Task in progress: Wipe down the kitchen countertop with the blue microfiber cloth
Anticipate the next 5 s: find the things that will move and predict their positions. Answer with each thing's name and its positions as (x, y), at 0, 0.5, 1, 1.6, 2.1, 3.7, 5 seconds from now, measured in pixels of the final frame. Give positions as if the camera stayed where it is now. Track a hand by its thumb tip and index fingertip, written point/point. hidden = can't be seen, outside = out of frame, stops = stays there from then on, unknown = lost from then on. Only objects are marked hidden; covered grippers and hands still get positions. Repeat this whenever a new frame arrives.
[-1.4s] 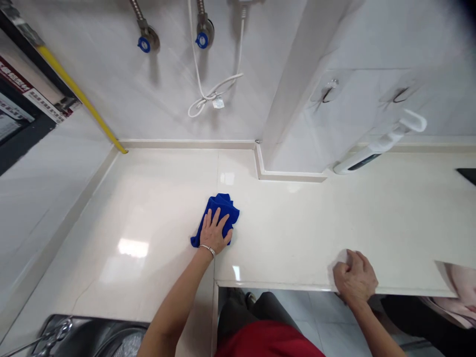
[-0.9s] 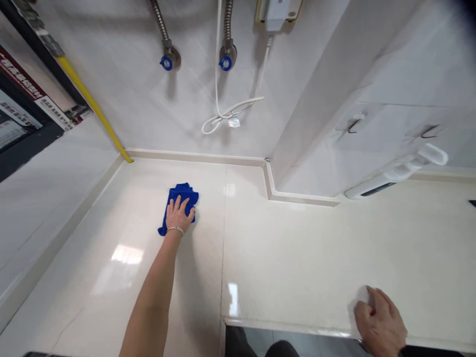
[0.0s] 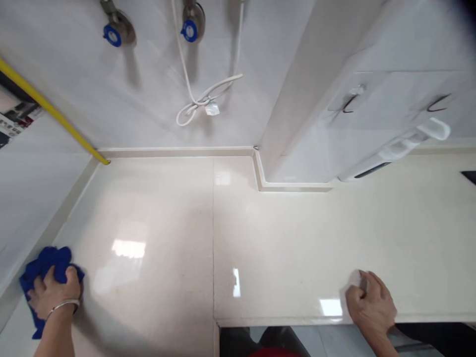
blue microfiber cloth: (49, 280) (129, 205) (213, 197) (290, 269) (250, 217) (257, 204) (405, 281)
left hand: (71, 271)/(50, 263) (148, 198)/(132, 197) (227, 205)/(220, 191) (301, 296)/(306, 270) (259, 229)/(258, 213) (261, 218)/(258, 201) (406, 302)/(427, 292)
right hand: (358, 288)/(362, 271) (357, 287)/(362, 271) (357, 285)/(361, 269) (355, 283)/(359, 268) (354, 283)/(360, 267) (349, 276)/(361, 260) outside

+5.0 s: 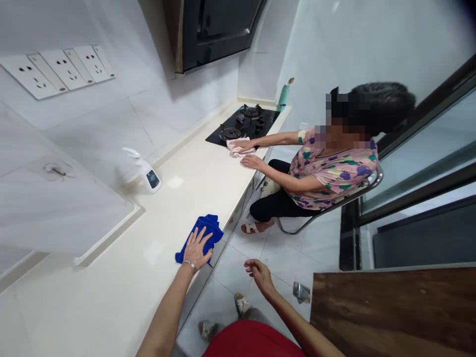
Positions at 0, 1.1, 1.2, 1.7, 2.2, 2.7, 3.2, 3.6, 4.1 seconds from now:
blue microfiber cloth: (202, 238) (213, 222) (195, 238) (150, 315) (213, 225) (224, 204) (140, 241) (101, 336) (173, 284)
left hand: (209, 249)/(212, 233) outside outside outside unknown
right hand: (251, 267)/(246, 264) (204, 232)/(206, 221) (187, 256)/(189, 241) (145, 352)/(144, 329) (211, 238)/(211, 229) (211, 209)/(219, 202) (126, 257)/(131, 244) outside (174, 311)/(165, 294)

